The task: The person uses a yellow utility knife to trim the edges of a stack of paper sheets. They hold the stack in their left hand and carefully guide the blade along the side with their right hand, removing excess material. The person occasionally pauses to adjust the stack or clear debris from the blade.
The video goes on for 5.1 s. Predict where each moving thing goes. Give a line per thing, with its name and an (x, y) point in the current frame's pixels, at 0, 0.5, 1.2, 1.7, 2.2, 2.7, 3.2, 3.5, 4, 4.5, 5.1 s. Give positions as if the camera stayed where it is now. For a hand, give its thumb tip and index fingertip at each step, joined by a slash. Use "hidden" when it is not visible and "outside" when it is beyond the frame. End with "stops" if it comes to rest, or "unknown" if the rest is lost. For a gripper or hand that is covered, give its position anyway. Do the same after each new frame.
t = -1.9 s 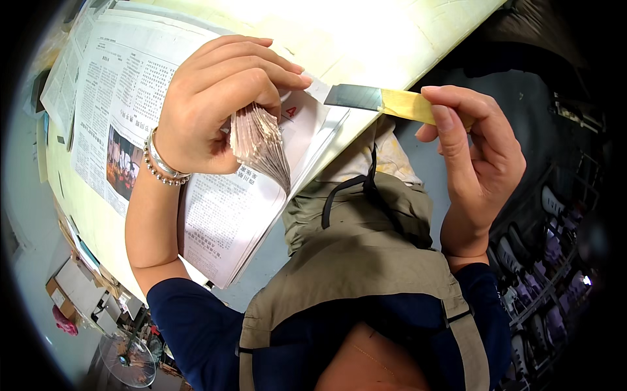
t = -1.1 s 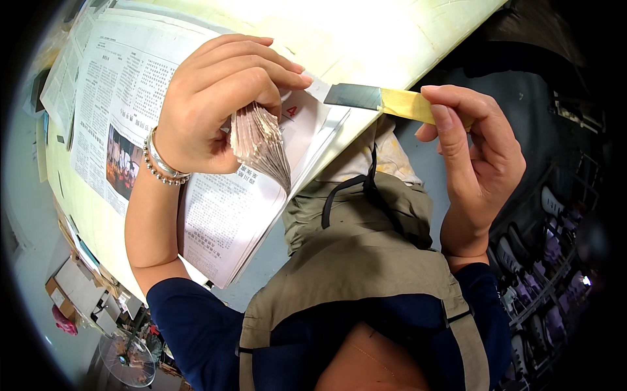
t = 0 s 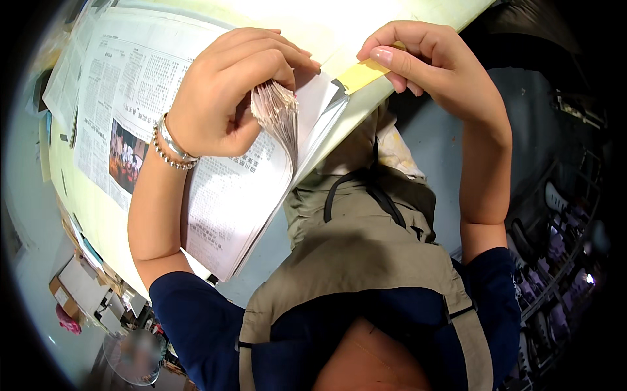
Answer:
yellow utility knife: (361, 75) (351, 85) (343, 90) (343, 92) (295, 168) (264, 268) (399, 92) (362, 95) (403, 54) (375, 51) (333, 53)
stack of newspaper sheets: (241, 172) (230, 174) (233, 174) (237, 172) (221, 176) (202, 178) (230, 171) (227, 179) (225, 176) stops
left hand: (272, 127)/(267, 93) (258, 94)/(256, 87) (264, 98)/(259, 88) (264, 102)/(278, 85) (278, 76)/(258, 66) (208, 46)/(210, 53) (272, 92)/(257, 92) (263, 113)/(263, 98) (246, 101)/(277, 83) (254, 99)/(268, 87) (251, 104)/(260, 92)
right hand: (374, 56)/(361, 62) (371, 67)/(356, 65) (360, 70)/(345, 70) (362, 75)/(349, 74) (309, 154)/(300, 154) (272, 263)/(267, 256) (428, 96)/(420, 84) (394, 105)/(384, 90) (416, 67)/(413, 54) (381, 79)/(372, 63) (310, 94)/(317, 95)

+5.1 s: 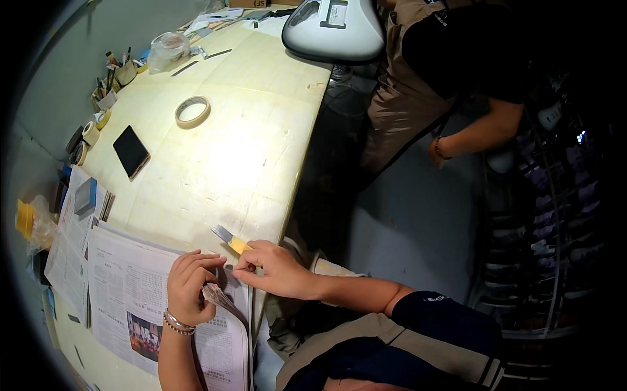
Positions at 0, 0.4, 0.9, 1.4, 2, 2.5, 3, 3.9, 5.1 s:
yellow utility knife: (238, 245) (239, 246) (235, 246) (238, 245) (241, 233) (243, 227) (263, 239) (252, 251) (252, 344)
left hand: (210, 291)/(211, 283) (211, 290)/(211, 284) (210, 294)/(209, 285) (210, 288)/(212, 286) (205, 292)/(209, 284) (215, 288)/(213, 281) (224, 296)/(207, 295) (218, 287)/(220, 278) (197, 271)/(195, 270)
right hand: (238, 274)/(243, 273) (236, 274)/(244, 271) (233, 272)/(239, 269) (235, 273)/(247, 271) (242, 280)/(242, 264) (252, 252)/(248, 243) (273, 228)/(265, 226) (243, 238)/(249, 245) (252, 341)/(254, 340)

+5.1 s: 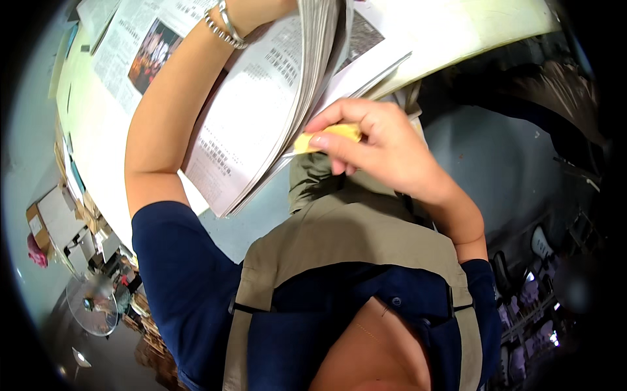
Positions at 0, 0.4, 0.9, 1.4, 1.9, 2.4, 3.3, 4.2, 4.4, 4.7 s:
yellow utility knife: (308, 143) (258, 218) (460, 102) (445, 73) (458, 59) (396, 33) (420, 20) (395, 22) stops
stack of newspaper sheets: (257, 93) (253, 88) (281, 82) (292, 80) (289, 80) (283, 80) (285, 82) stops
left hand: outside outside (349, 26)/(330, 20) (350, 58)/(328, 26) (339, 57)/(325, 28) (340, 43)/(328, 28) (331, 48)/(329, 28) (338, 48)/(325, 21) (338, 57)/(318, 22) (323, 45)/(332, 24)
right hand: (315, 140)/(311, 139) (263, 217)/(262, 211) (477, 112)/(468, 98) (467, 80)/(456, 70) (478, 74)/(465, 59) (379, 63)/(390, 54) (372, 55)/(404, 36) (375, 47)/(388, 50) (372, 47)/(388, 51) (378, 47)/(381, 45)

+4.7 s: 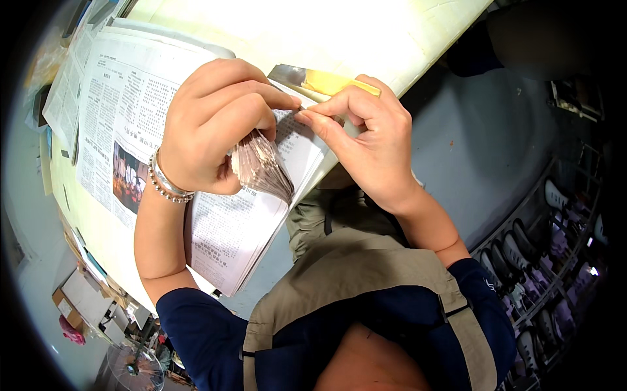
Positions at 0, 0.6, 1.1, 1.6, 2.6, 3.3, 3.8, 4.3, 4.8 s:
yellow utility knife: (322, 82) (322, 82) (322, 82) (321, 83) (379, 77) (351, 95) (315, 167) (259, 270) (256, 283)
stack of newspaper sheets: (235, 206) (237, 204) (238, 204) (239, 203) (243, 197) (246, 198) (234, 200) (216, 203) (220, 209)
left hand: (257, 145)/(253, 129) (269, 144)/(257, 128) (273, 141)/(259, 128) (272, 140)/(259, 127) (265, 138)/(273, 120) (272, 146)/(268, 120) (267, 125)/(256, 112) (223, 64)/(227, 70) (231, 77)/(237, 81)
right hand: (313, 115)/(316, 113) (307, 121)/(321, 117) (306, 121)/(323, 118) (306, 122)/(322, 118) (411, 57)/(381, 62) (357, 67)/(345, 84) (323, 150)/(312, 161) (256, 277)/(250, 269) (261, 278)/(261, 276)

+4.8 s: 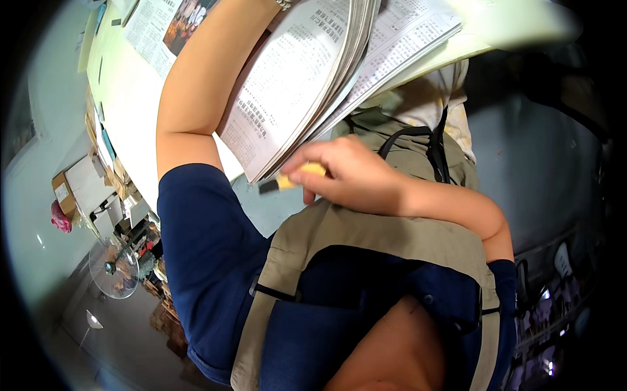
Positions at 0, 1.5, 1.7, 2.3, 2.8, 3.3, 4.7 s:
yellow utility knife: (291, 179) (495, 61) (496, 64) (499, 54) (471, 11) (471, 35) (491, 88)
stack of newspaper sheets: (297, 64) (348, 45) (350, 42) (348, 36) (348, 39) (340, 47) (333, 47)
left hand: outside (393, 23)/outside (391, 11)/outside (400, 26)/(373, 4) (384, 14)/(387, 2) (392, 17)/outside (385, 6)/outside
right hand: (301, 173)/(298, 175) (514, 78)/(506, 61) (514, 79)/(505, 61) (521, 68)/(507, 52) outside/(458, 2) (478, 20)/(464, 28) (511, 103)/(500, 87)

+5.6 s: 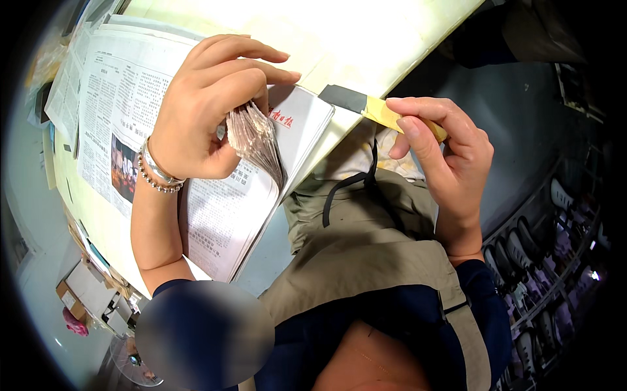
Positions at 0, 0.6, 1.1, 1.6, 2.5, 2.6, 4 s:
yellow utility knife: (379, 111) (388, 99) (355, 61) (352, 87) (280, 257) (285, 251) (378, 109)
stack of newspaper sheets: (228, 191) (226, 192) (226, 187) (230, 187) (218, 183) (221, 181) (233, 180)
left hand: (254, 152)/(240, 112) (251, 140)/(238, 124) (254, 137)/(247, 118) (261, 165)/(248, 111) (247, 108)/(241, 92) (265, 103)/(255, 86) (236, 127)/(249, 104)
right hand: (402, 118)/(390, 102) (416, 98)/(399, 87) (348, 28)/(345, 44) (349, 68)/(343, 79) (285, 257)/(279, 251) (294, 248)/(287, 244) (405, 118)/(388, 99)

